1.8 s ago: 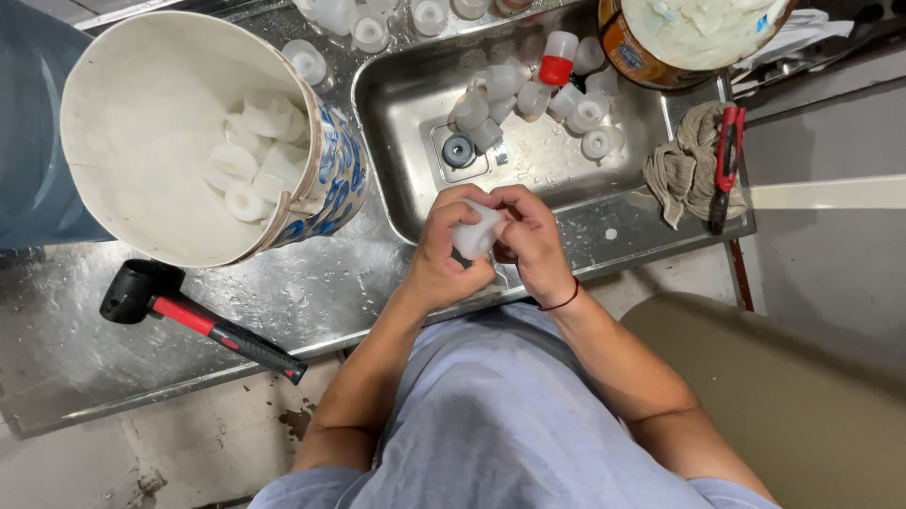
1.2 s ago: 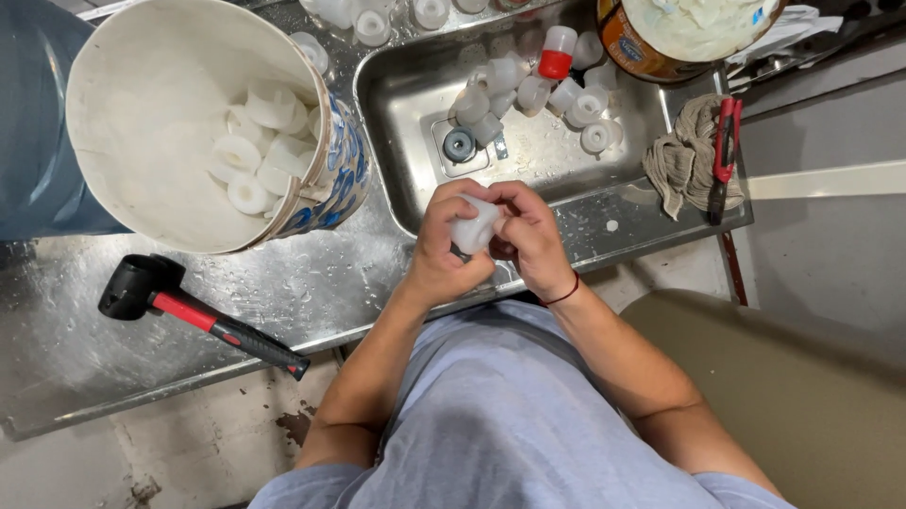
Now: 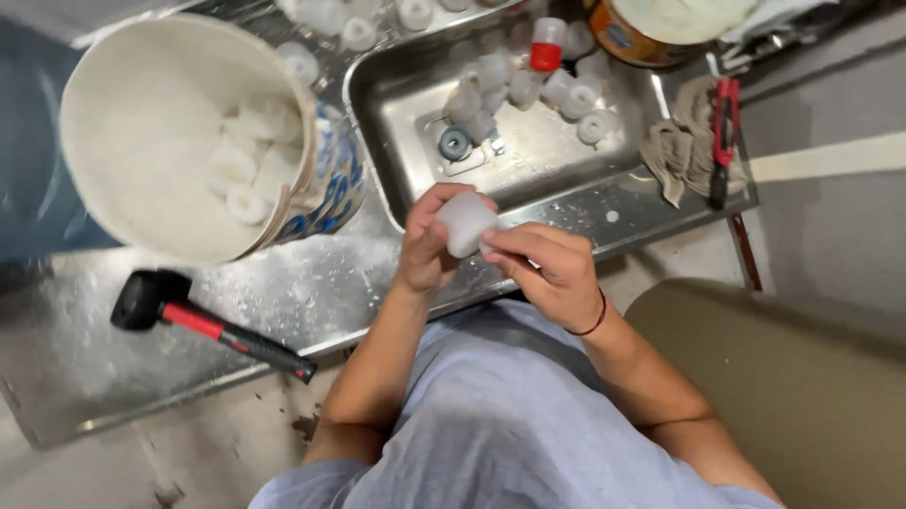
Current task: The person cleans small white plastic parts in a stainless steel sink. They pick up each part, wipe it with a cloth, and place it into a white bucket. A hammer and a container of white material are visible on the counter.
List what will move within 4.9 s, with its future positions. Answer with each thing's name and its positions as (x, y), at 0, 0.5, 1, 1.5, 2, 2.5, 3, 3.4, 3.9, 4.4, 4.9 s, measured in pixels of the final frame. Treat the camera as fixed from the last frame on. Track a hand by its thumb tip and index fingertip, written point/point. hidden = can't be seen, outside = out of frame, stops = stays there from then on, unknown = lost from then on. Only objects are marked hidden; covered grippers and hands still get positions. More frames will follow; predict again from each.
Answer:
white plastic cap: (466, 223) (435, 252) (419, 246) (221, 138) hidden hidden hidden hidden hidden hidden hidden
white plastic cap: (463, 100) (463, 100) (463, 100) (463, 100) (466, 100) (519, 158) (564, 152) (553, 152) (512, 162) (423, 220) (186, 178)
small clear plastic plug: hidden hidden hidden hidden hidden hidden hidden (650, 45) (526, 185) hidden hidden
left hand: (433, 227)/(470, 191) (431, 233)/(439, 221) (378, 220)/(419, 231) (240, 279)/(168, 250) (471, 113)/(459, 109) (522, 168)/(510, 189) (564, 174)/(560, 171) (526, 164)/(545, 170) (496, 158)/(512, 176) (441, 195)/(453, 223) (240, 239)/(98, 223)
right hand: (486, 257)/(482, 241) (429, 269)/(415, 234) (510, 223)/(480, 211) (580, 247)/(566, 241) (679, 206)/(664, 198) outside outside (650, 49)/(658, 17) (521, 189)/(531, 175) (443, 222)/(433, 198) (495, 235)/(486, 214)

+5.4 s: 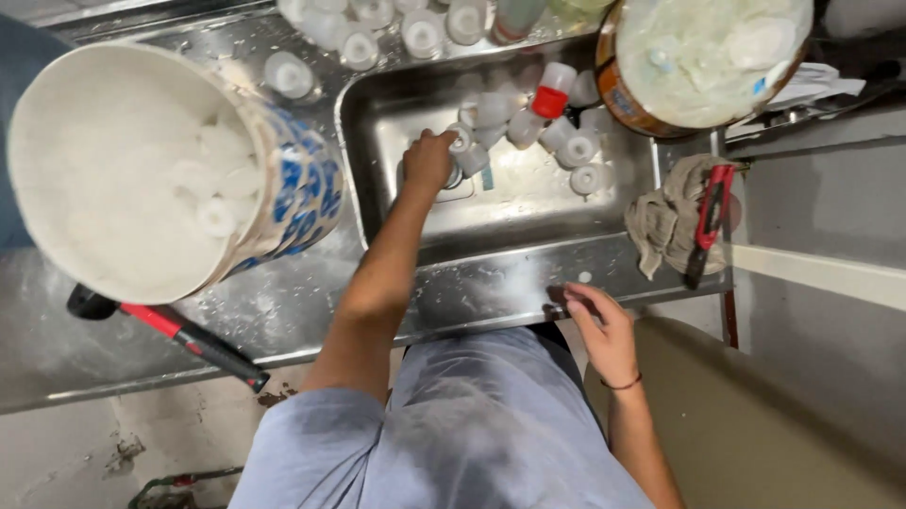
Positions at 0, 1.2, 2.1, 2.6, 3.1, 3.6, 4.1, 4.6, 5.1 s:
white plastic cap: (457, 139) (495, 204) (440, 256) (352, 301) (188, 165) hidden hidden hidden hidden
white plastic cap: hidden (476, 111) (476, 111) (476, 111) (476, 111) (461, 108) (499, 200) (547, 224) (544, 237)
left hand: (444, 151)/(457, 137) (503, 221)/(488, 221) (420, 250)/(438, 270) (339, 345)/(298, 323) (420, 256)/(404, 233) (454, 125)/(452, 120) (493, 218)/(498, 215) (567, 218)/(535, 241) (564, 227)/(543, 245)
right hand: (572, 301)/(568, 284) (677, 30)/(695, 6) (424, 282)/(415, 245) (361, 342)/(357, 260) (539, 304)/(522, 302) (683, 257)/(664, 250) (718, 39)/(694, 32) (687, 43)/(696, 28) (666, 108)/(660, 90)

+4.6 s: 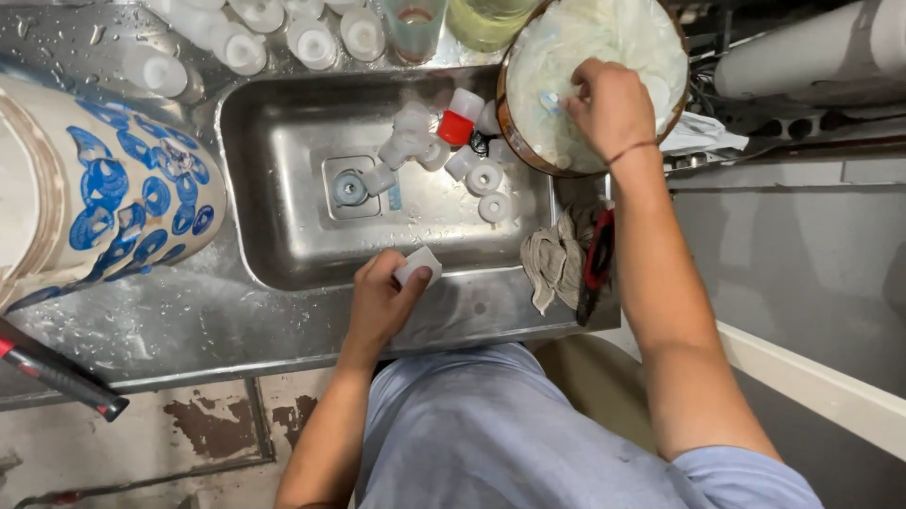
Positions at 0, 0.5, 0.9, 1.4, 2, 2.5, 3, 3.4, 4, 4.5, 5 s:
white plastic cap: (419, 267) (422, 277) (411, 278) (397, 266) (333, 290) (131, 297) (6, 179) hidden hidden hidden hidden
white plastic cap: (409, 140) (409, 140) (409, 140) (409, 140) (409, 140) (409, 140) (409, 140) (420, 144) (415, 249) (386, 257) (325, 282)
small clear plastic plug: hidden (554, 145) (541, 148) (434, 282) hidden hidden hidden hidden hidden hidden hidden
small clear plastic plug: hidden hidden hidden hidden hidden hidden hidden hidden (547, 155) (558, 147) (529, 171)
left hand: (427, 268)/(401, 286) (430, 275)/(412, 289) (417, 278)/(400, 293) (362, 256)/(397, 276) (282, 308)/(312, 324) (9, 428)/outside (333, 220)/(327, 198) (426, 167)/(412, 121) (408, 257)/(407, 228) (367, 261)/(386, 234) (297, 265)/(330, 261)
right hand: (564, 99)/(573, 86) (549, 157)/(544, 140) (543, 156)/(538, 145) (419, 293)/(439, 274) (285, 340)/(284, 290) (266, 337)/(263, 304) (424, 342)/(423, 324) (521, 317)/(519, 301) (556, 163)/(540, 149) (571, 156)/(551, 140) (540, 172)/(538, 169)

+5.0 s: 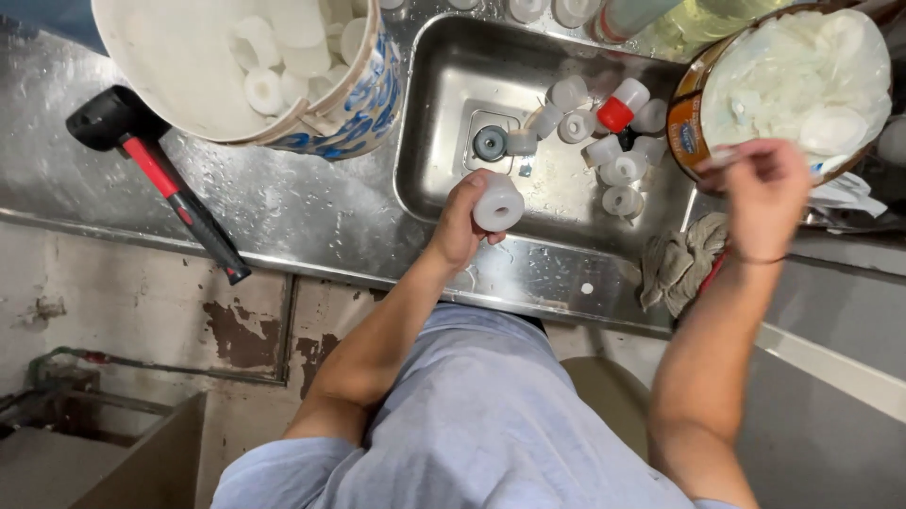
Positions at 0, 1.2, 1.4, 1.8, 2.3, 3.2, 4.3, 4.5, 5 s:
white plastic cap: (497, 204) (404, 218) (407, 219) (435, 227) (423, 230) (306, 13) hidden hidden hidden
white plastic cap: (576, 126) (576, 126) (576, 126) (576, 126) (576, 126) (576, 126) (579, 211) (579, 203) (561, 208)
small clear plastic plug: hidden hidden hidden hidden hidden hidden (721, 160) (750, 166) (570, 228)
left hand: (481, 179)/(502, 187) (402, 205)/(412, 225) (406, 202)/(416, 224) (433, 210)/(439, 242) (418, 210)/(430, 226) (476, 141)/(472, 128) (574, 223)/(567, 217) (584, 198)/(577, 211) (556, 196)/(559, 223)
right hand: (731, 160)/(737, 155) (409, 240)/(426, 181) (408, 243)/(427, 183) (450, 249)/(471, 196) (418, 243)/(433, 210) (582, 305)/(571, 302) (730, 166)/(720, 153) (750, 177)/(748, 153) (572, 234)/(585, 231)

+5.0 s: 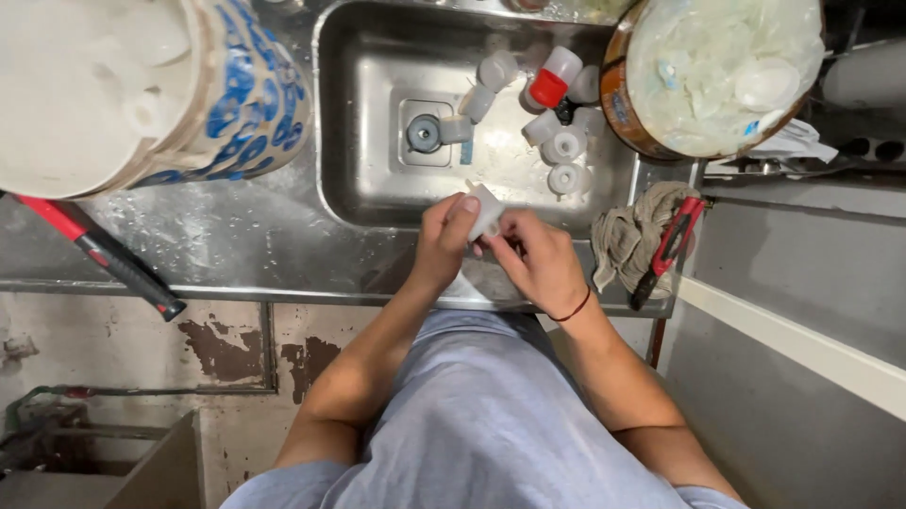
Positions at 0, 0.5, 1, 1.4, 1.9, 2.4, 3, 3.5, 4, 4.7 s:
white plastic cap: (481, 211) (382, 232) (339, 240) (194, 245) (61, 150) hidden hidden hidden hidden hidden
white plastic cap: hidden hidden hidden hidden hidden hidden (520, 217) (515, 231) (526, 254) (452, 222)
small clear plastic plug: (491, 232) (391, 251) hidden hidden hidden hidden hidden hidden hidden hidden
small clear plastic plug: hidden hidden hidden hidden hidden hidden hidden (787, 122) (806, 124) (840, 129)
left hand: (474, 198)/(485, 224) (385, 208)/(399, 238) (332, 209)/(362, 230) (229, 275)/(150, 213) (195, 301)/(172, 246) (534, 165)/(560, 129) (517, 231)/(511, 220) (523, 234)/(501, 233) (539, 258)/(506, 260) (428, 211)/(464, 207)
right hand: (495, 238)/(507, 233) (390, 250)/(399, 257) (313, 249)/(327, 212) (312, 250)/(320, 186) (471, 280)/(470, 264) (602, 308)/(601, 293) (745, 108)/(745, 91) (777, 125)/(788, 107) (756, 104)/(771, 96) (834, 139)/(844, 119)

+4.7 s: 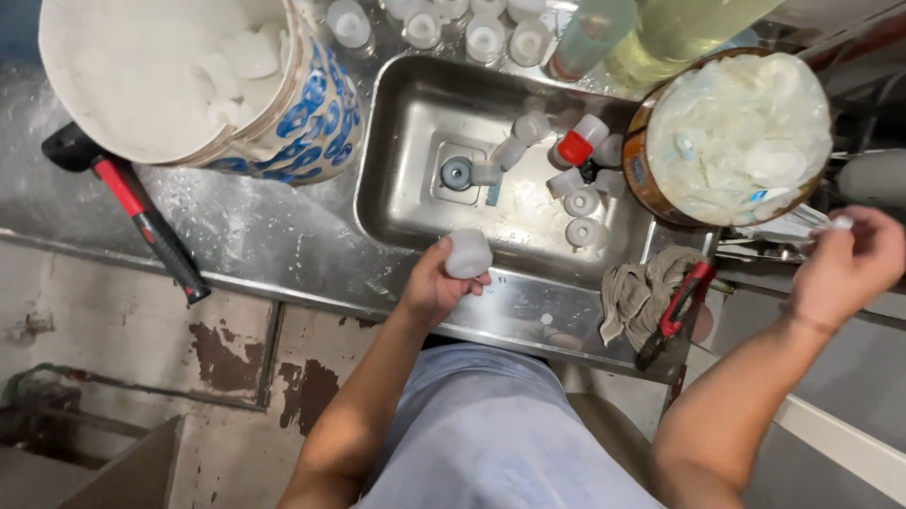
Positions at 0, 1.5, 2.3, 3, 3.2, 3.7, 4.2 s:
white plastic cap: (467, 253) (321, 249) hidden hidden hidden hidden hidden
white plastic cap: (565, 184) (565, 184) (565, 184) (536, 202) (497, 246) (507, 228) (456, 253)
small clear plastic plug: hidden hidden hidden hidden (746, 219) (606, 256) (466, 274)
left hand: (448, 238)/(481, 243) (301, 244)/(327, 249) (476, 208)/(482, 192) (540, 203)/(540, 180) (491, 239)/(502, 227) (494, 212)/(517, 232) (448, 281)/(450, 276)
right hand: (836, 232)/(845, 215) (318, 253)/(326, 226) (495, 324)/(497, 305) (763, 243)/(766, 236) (744, 223)/(749, 220) (609, 261)/(600, 240) (455, 272)/(499, 243)

